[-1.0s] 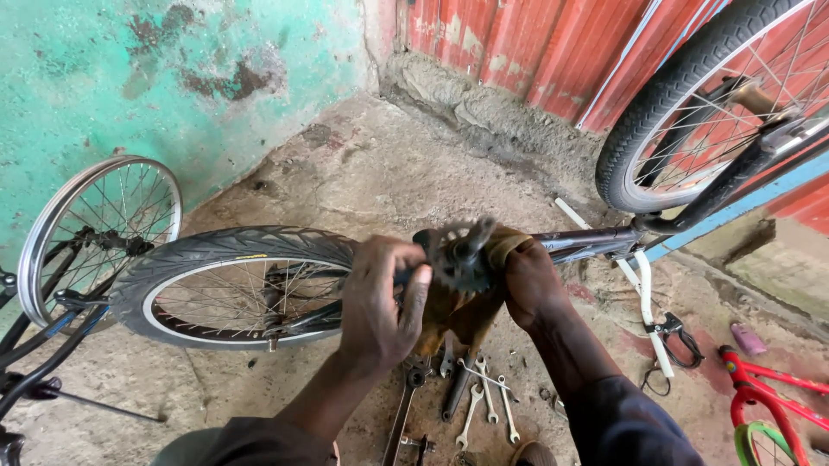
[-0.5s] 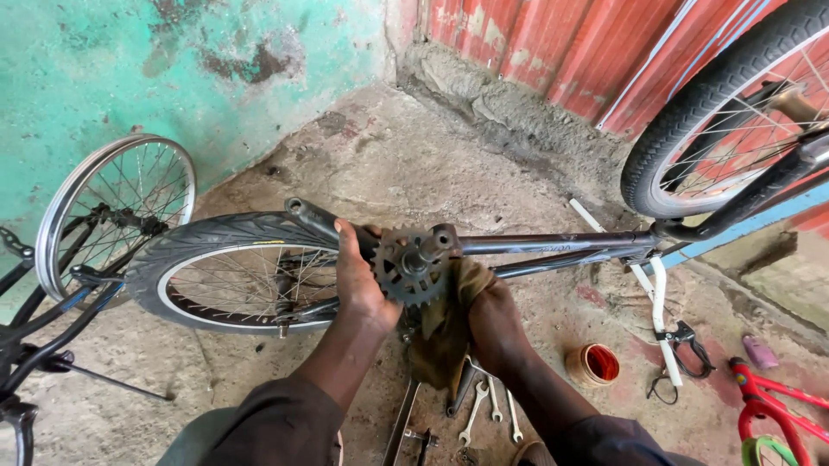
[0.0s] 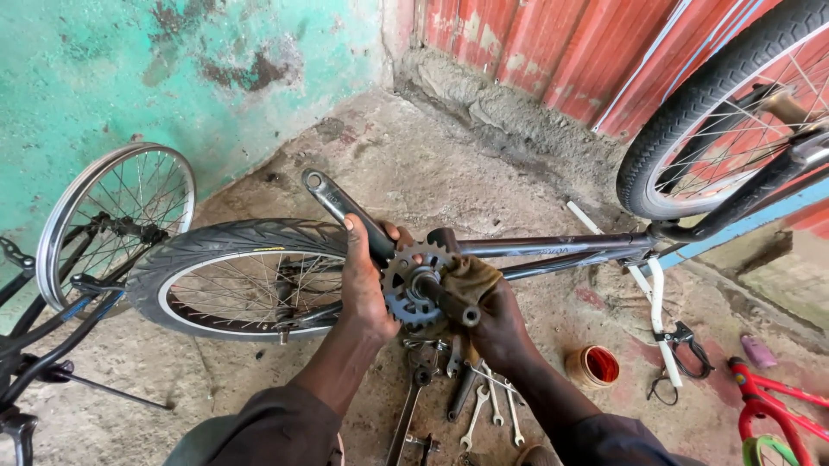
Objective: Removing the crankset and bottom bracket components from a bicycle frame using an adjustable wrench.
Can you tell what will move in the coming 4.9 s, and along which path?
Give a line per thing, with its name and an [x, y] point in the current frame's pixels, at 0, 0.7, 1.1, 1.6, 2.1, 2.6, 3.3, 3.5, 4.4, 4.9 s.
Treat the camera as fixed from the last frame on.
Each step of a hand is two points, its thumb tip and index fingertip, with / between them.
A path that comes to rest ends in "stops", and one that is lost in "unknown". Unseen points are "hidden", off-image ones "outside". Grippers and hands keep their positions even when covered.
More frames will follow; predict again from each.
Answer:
black crank arm with chainring and spindle: [417, 282] [424, 302] [420, 309] [409, 293] [424, 304] [425, 301] [423, 298] [419, 294] [413, 292] [409, 289]
dirty brown rag: [466, 282] [487, 279] [464, 278] [494, 292] [475, 281] [497, 252] [518, 263] [497, 269] [504, 285] [476, 289]
left hand: [339, 224]/[386, 237] [366, 215]/[414, 247] [386, 214]/[430, 256] [344, 202]/[392, 233] [374, 211]/[416, 246] [361, 211]/[408, 247] [358, 210]/[405, 243] [351, 208]/[400, 239] [337, 210]/[389, 240] [336, 210]/[393, 238]
right hand: [440, 295]/[438, 270] [454, 281]/[478, 279] [455, 284]/[476, 284] [460, 295]/[477, 294] [437, 292]/[454, 291] [476, 261]/[487, 263] [490, 255]/[497, 256] [480, 267]/[486, 267] [461, 290]/[463, 289] [451, 288]/[450, 287]

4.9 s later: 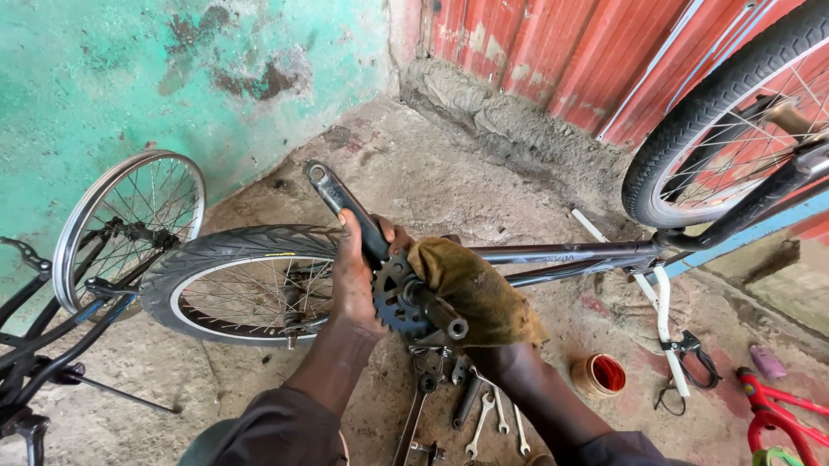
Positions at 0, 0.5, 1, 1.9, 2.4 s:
dirty brown rag: [474, 291] [507, 276] [456, 306] [464, 291] [495, 274]
left hand: [336, 215]/[392, 242] [323, 216]/[377, 237] [329, 231]/[369, 247] [320, 226]/[369, 242] [312, 228]/[355, 244]
right hand: [449, 291]/[449, 290] [472, 291]/[468, 288] [452, 305]/[457, 297] [443, 285]/[431, 292] [468, 274]/[455, 282]

